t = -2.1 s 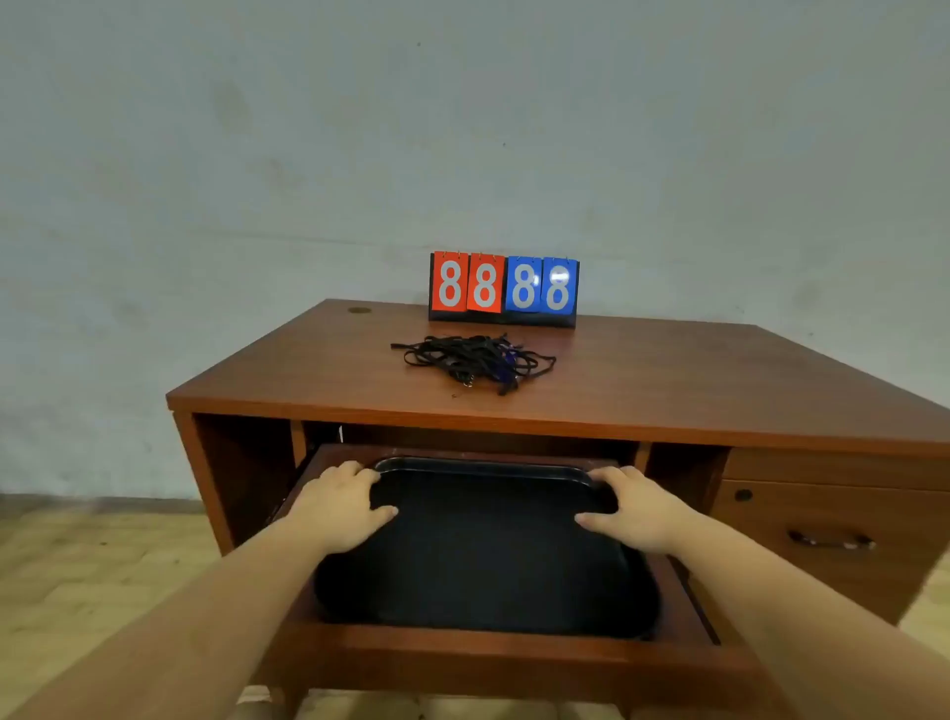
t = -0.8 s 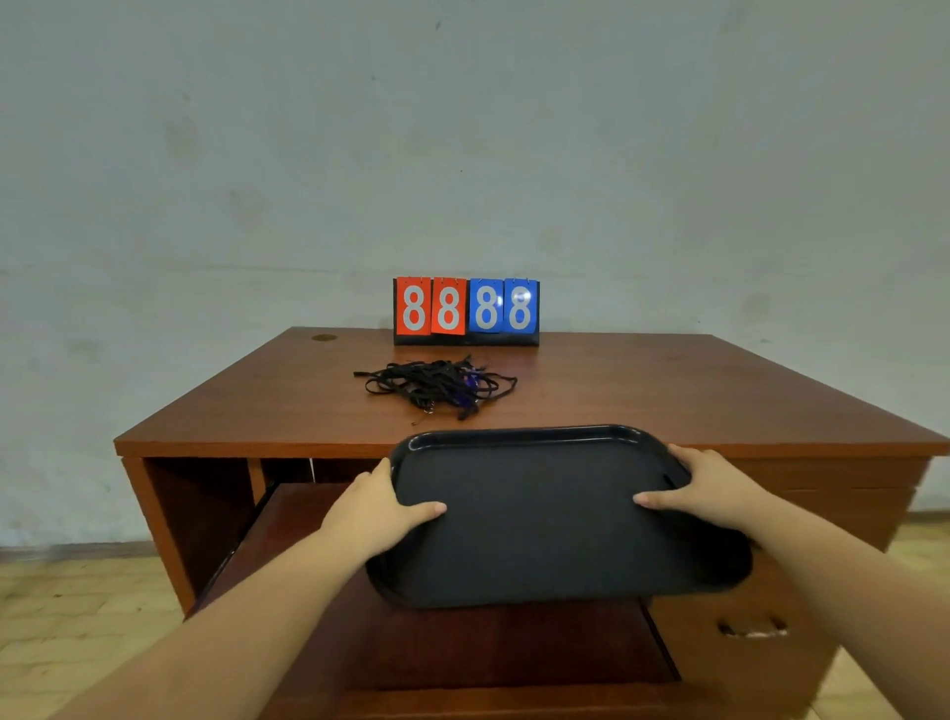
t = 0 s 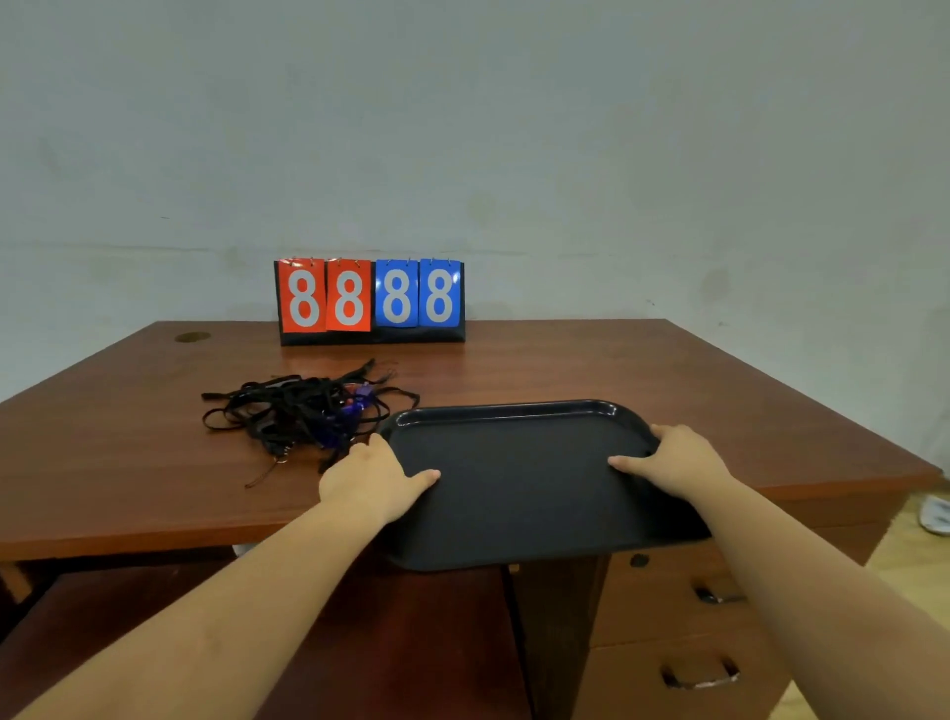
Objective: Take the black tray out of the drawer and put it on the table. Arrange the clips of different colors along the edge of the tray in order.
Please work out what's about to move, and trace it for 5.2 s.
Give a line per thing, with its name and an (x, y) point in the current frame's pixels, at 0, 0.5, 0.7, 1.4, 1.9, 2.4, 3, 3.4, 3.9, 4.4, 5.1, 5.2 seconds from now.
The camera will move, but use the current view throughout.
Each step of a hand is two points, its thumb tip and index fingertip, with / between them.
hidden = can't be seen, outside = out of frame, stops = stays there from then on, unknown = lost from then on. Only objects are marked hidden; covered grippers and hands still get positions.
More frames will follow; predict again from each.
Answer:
black plastic tray: (530, 478) (512, 442) (527, 422) stops
bundle of black ropes: (300, 410) (300, 410) (300, 410) (281, 406) (282, 400) (299, 404) (274, 346) (200, 304) (88, 351) (171, 445) (72, 420) (72, 420)
left hand: (435, 465)/(372, 444) (433, 422)/(372, 395) (428, 419)/(377, 402) (229, 439)/(213, 407) (246, 404)/(236, 369) (288, 394)/(272, 400) (244, 300)/(259, 332) (155, 232)/(152, 285) (51, 246)/(67, 298) (132, 392)/(104, 394) (178, 385)/(177, 390) (159, 383)/(158, 387)
right hand: (602, 457)/(637, 442) (576, 416)/(614, 395) (516, 418)/(548, 382) (265, 443)/(312, 388) (273, 425)/(301, 362) (302, 410)/(311, 382) (290, 316)/(300, 311) (217, 256)/(228, 256) (112, 279)/(125, 281) (212, 413)/(228, 400) (194, 394)/(190, 394) (190, 393)/(179, 387)

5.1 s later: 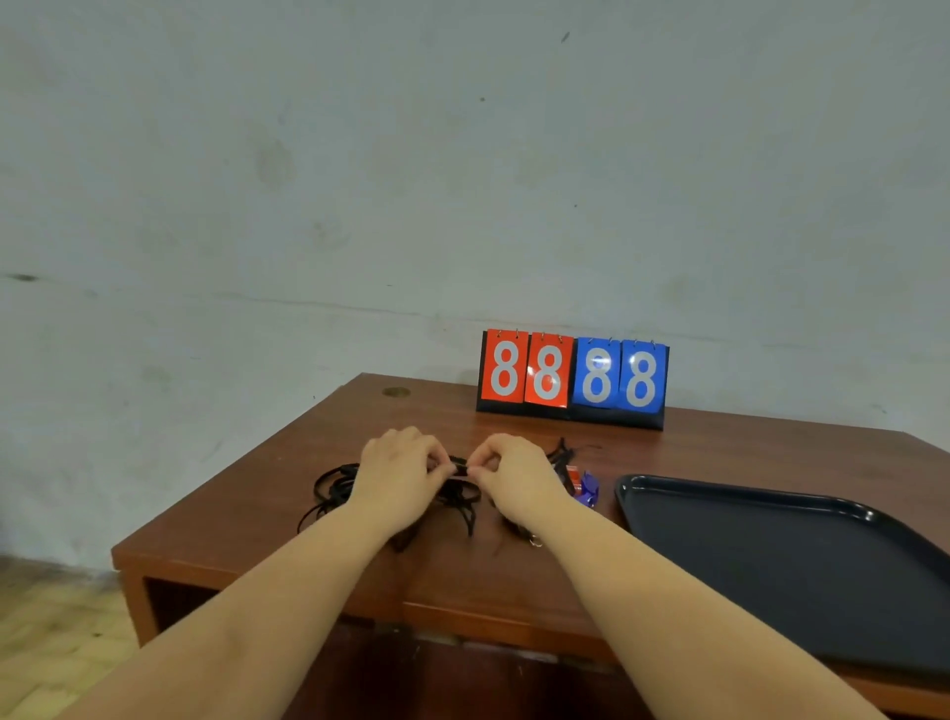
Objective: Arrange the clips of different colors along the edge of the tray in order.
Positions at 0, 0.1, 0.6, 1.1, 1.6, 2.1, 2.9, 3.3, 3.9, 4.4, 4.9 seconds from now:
single black rope: (460, 465) (447, 463) (526, 460) (532, 462) (524, 451) (505, 394) hidden hidden hidden hidden hidden
black whistle-shaped clip: (517, 519) (517, 519) (517, 519) (517, 519) (517, 519) (517, 519) (517, 519) (515, 522) (517, 520) (518, 491) (627, 478)
blue whistle-shaped clip: (573, 522) (573, 522) (573, 522) (573, 522) (573, 522) (573, 522) (573, 522) (564, 522) (558, 514) (565, 500) (686, 469)
left hand: (457, 454)/(450, 457) (437, 448)/(430, 451) (502, 451)/(498, 451) (509, 466)/(503, 472) (497, 450)/(494, 458) (460, 360)/(455, 366) (521, 499)/(522, 479) (534, 527)/(528, 495) (535, 523)/(529, 485) (534, 512)/(526, 460) (644, 492)/(627, 451)
right hand: (470, 465)/(466, 465) (462, 462)/(454, 455) (555, 446)/(553, 443) (547, 457)/(565, 461) (551, 461)/(563, 461) (517, 366)/(523, 356) (554, 505)/(553, 489) (546, 521)/(552, 498) (546, 519)/(551, 500) (552, 507)/(559, 481) (673, 480)/(679, 455)

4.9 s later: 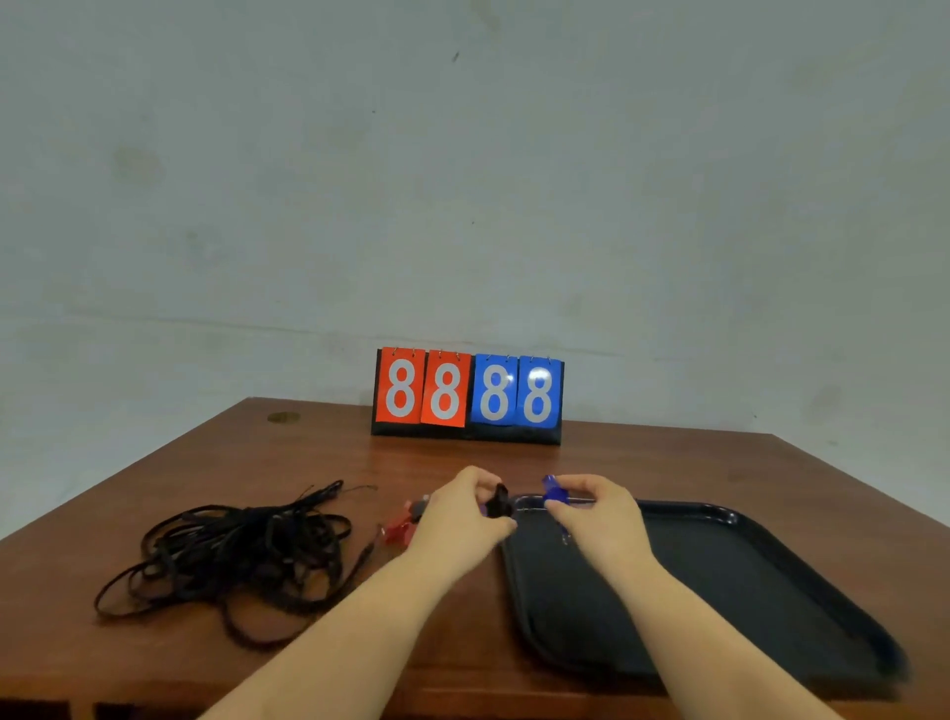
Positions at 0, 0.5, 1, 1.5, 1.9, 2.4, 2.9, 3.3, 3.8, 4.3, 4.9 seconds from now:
black whistle-shaped clip: (499, 503) (516, 513) (530, 521) stops
blue whistle-shaped clip: (555, 490) (569, 509) (562, 515) (556, 512) stops
red whistle-shaped clip: (418, 535) (418, 535) (418, 535) (418, 535) (418, 535) (419, 537) (420, 540) (423, 544) (424, 544) (479, 494) (587, 512)
blue whistle-shaped clip: (450, 532) (450, 532) (450, 532) (450, 532) (450, 532) (449, 547) (451, 544) (451, 543) (451, 542) (532, 490) (610, 514)
left hand: (515, 518)/(501, 474) (559, 517)/(526, 497) (541, 512)/(527, 495) (541, 495)/(522, 477) (422, 503)/(425, 491) (427, 534)/(431, 512) (418, 542)/(416, 510) (427, 547)/(425, 514) (435, 550)/(422, 524) (496, 503)/(478, 476) (606, 511)/(586, 493)
right hand: (545, 502)/(553, 475) (561, 513)/(565, 509) (559, 522)/(560, 502) (550, 514)/(561, 493) (488, 510)/(487, 488) (466, 544)/(440, 529) (441, 546)/(437, 528) (445, 545)/(454, 531) (448, 546)/(455, 523) (532, 494)/(534, 472) (613, 518)/(612, 503)

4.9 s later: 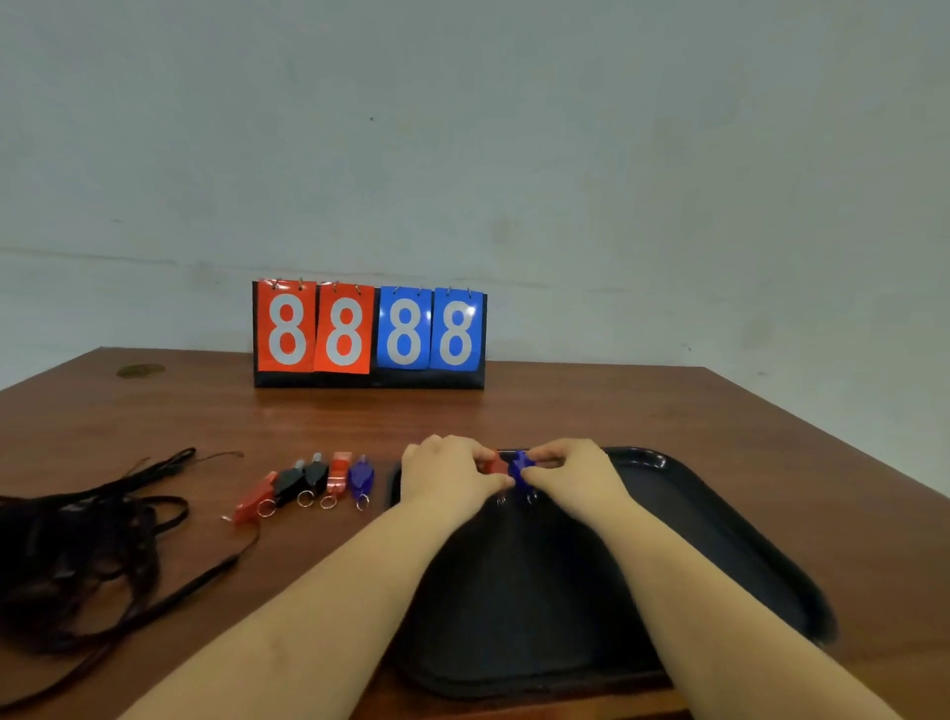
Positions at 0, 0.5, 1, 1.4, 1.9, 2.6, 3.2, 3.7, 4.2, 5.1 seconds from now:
red whistle-shaped clip: (255, 497) (255, 497) (254, 497) (253, 497) (252, 496) (255, 495) (254, 453) (502, 437) (555, 462) (544, 478)
black whistle-shaped clip: (288, 482) (288, 482) (288, 482) (288, 482) (288, 491) (291, 491) (310, 432) (565, 434) (585, 463) (574, 476)
left hand: (515, 467)/(495, 445) (511, 468)/(486, 448) (318, 437)/(311, 420) (261, 486)/(259, 455) (257, 500)/(264, 464) (266, 510)/(260, 472) (270, 467)/(263, 420) (516, 457)/(503, 409) (568, 466)/(544, 447) (298, 480)/(298, 457)
right hand: (525, 473)/(526, 454) (517, 476)/(524, 457) (414, 458)/(418, 435) (285, 484)/(287, 446) (284, 496)/(276, 479) (273, 498)/(299, 474) (301, 446)/(313, 417) (561, 440)/(570, 424) (582, 467)/(588, 457) (348, 473)/(355, 448)

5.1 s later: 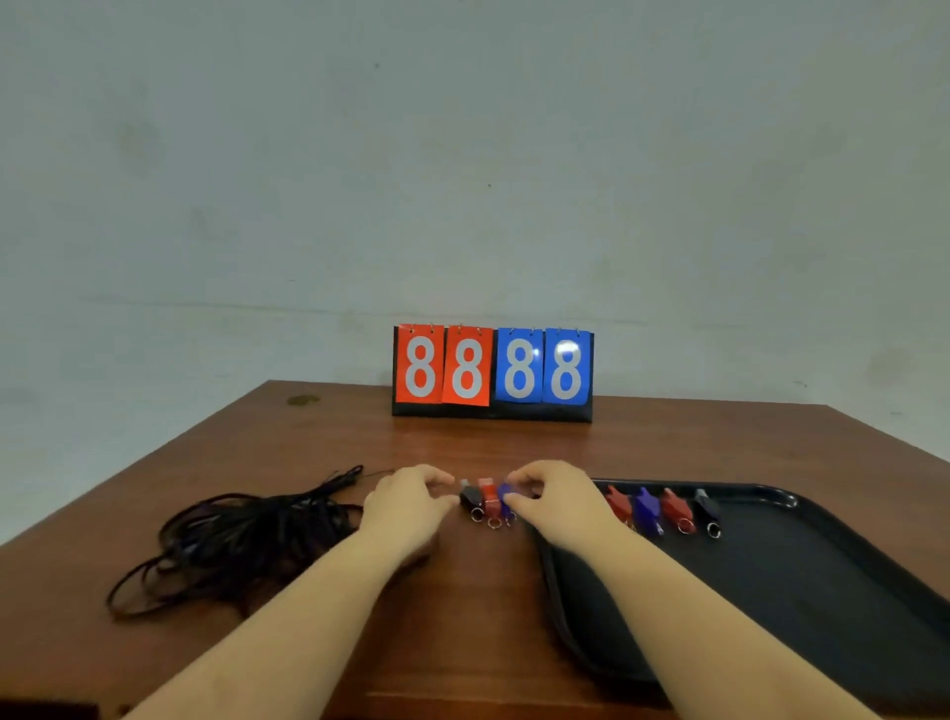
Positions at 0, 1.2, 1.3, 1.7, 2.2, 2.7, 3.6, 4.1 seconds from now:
black whistle-shaped clip: (471, 497) (456, 503) (451, 505) (445, 501) (443, 503) (447, 497) (734, 502) (752, 497)
red whistle-shaped clip: (490, 497) (490, 495) (487, 499) (471, 502) (472, 499) (473, 490) (783, 493) (778, 499)
left hand: (461, 495)/(456, 476) (481, 500)/(473, 487) (467, 505)/(464, 492) (446, 494)/(439, 480) (439, 504)/(434, 479) (450, 502)/(443, 481) (759, 516)/(722, 489) (774, 503)/(732, 489)
right hand: (504, 492)/(504, 471) (476, 498)/(483, 484) (473, 497)/(481, 484) (469, 484)/(478, 482) (466, 497)/(479, 471) (467, 492)/(473, 470) (778, 505)/(776, 479) (773, 507)/(772, 488)

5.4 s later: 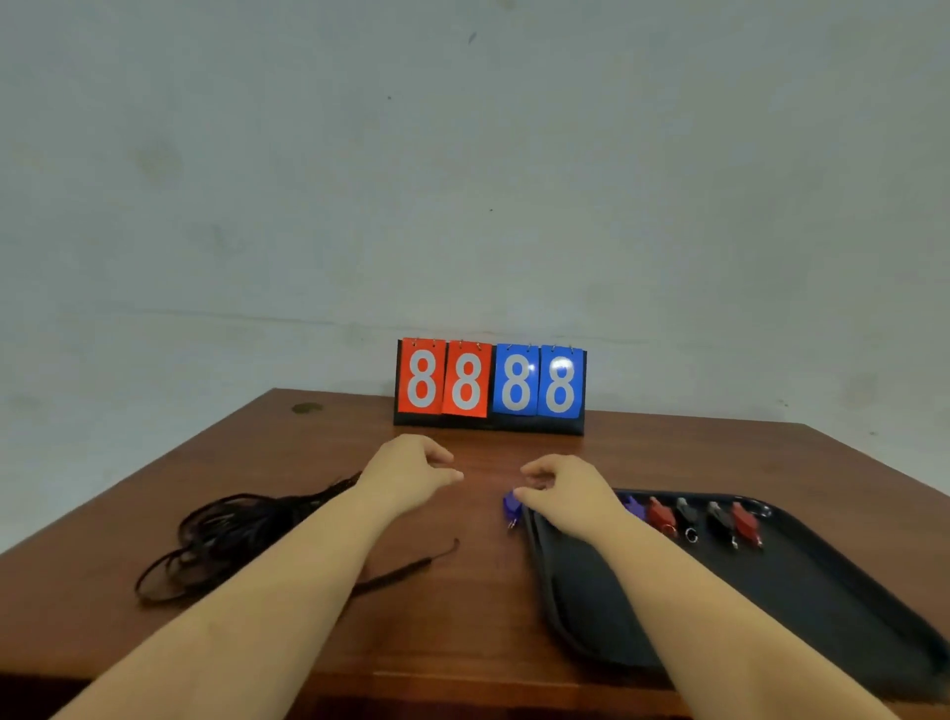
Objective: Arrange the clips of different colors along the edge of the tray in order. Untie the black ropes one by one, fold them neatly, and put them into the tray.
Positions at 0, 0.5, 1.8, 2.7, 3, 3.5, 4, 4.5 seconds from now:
single black rope: (407, 570) (407, 570) (407, 570) hidden hidden hidden (382, 581) (425, 578)
blue whistle-shaped clip: (512, 506) (511, 500) (763, 513) (775, 520) (779, 520) (774, 527) stops
left hand: (466, 472)/(456, 453) (506, 484)/(501, 476) (760, 501)/(749, 491) (776, 505)/(760, 503) (754, 488)/(740, 477) (514, 520)/(511, 499) (366, 580)/(371, 574) (406, 575)/(427, 568)
right hand: (513, 490)/(518, 465) (498, 498)/(514, 494) (769, 520)/(775, 508) (773, 520)/(782, 518) (776, 518)/(782, 505) (552, 526)/(549, 505) (392, 563)/(400, 555) (431, 582)/(430, 583)

